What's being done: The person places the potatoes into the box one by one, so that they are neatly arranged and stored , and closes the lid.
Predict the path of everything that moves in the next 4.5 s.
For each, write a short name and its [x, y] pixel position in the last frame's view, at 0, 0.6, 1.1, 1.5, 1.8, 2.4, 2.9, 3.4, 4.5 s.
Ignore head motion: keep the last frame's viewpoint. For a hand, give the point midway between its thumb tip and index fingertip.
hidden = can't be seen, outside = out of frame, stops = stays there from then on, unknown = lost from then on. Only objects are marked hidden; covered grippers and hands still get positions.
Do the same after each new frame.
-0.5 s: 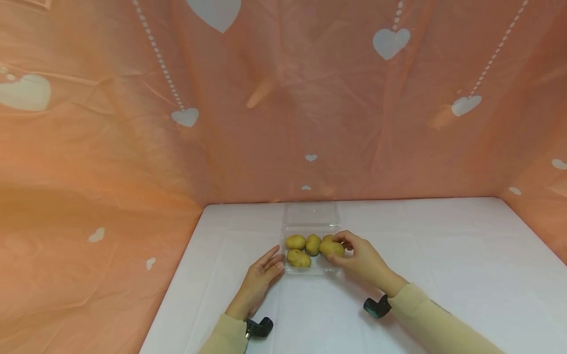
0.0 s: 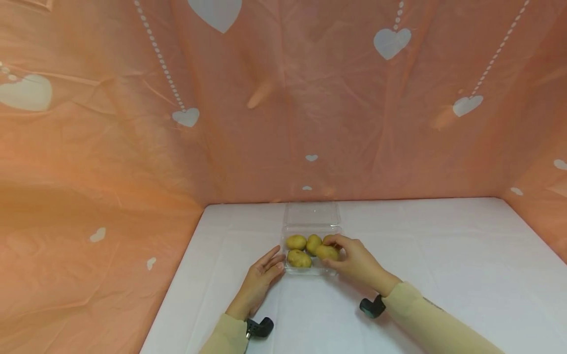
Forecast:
right hand: [319, 254] [316, 258] [315, 262] [318, 261] [319, 262] [332, 239] [339, 226] [336, 225] [336, 222]

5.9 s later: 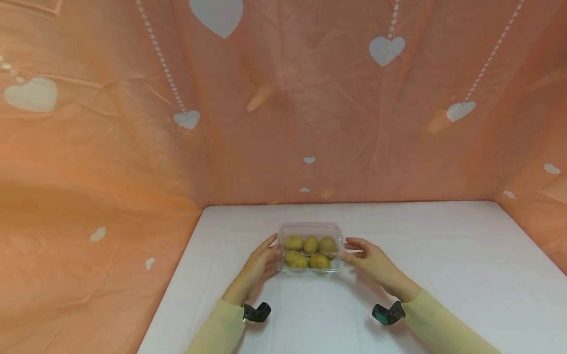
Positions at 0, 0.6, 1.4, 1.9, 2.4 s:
left hand: [274, 242] [275, 252] stops
right hand: [340, 248] [337, 261] [340, 263] [338, 266] [337, 269]

